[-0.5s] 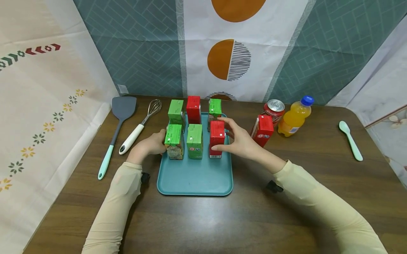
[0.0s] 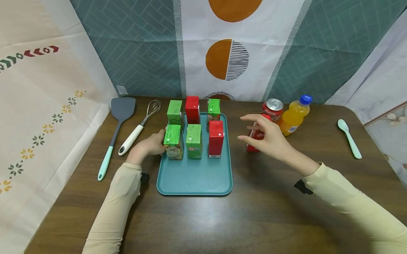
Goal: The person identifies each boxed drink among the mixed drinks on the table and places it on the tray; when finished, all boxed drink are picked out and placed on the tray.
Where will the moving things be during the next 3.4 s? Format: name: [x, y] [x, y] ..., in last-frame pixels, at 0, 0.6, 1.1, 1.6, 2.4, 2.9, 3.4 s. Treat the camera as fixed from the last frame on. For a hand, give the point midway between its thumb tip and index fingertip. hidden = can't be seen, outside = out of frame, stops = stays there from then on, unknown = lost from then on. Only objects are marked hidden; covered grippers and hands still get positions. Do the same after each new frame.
red drink carton: [255, 139] [255, 139] [259, 134] [258, 139] [218, 167] [185, 173] hidden
right hand: [240, 129] [258, 123] [256, 126] [255, 132] [214, 159] [176, 170] unknown

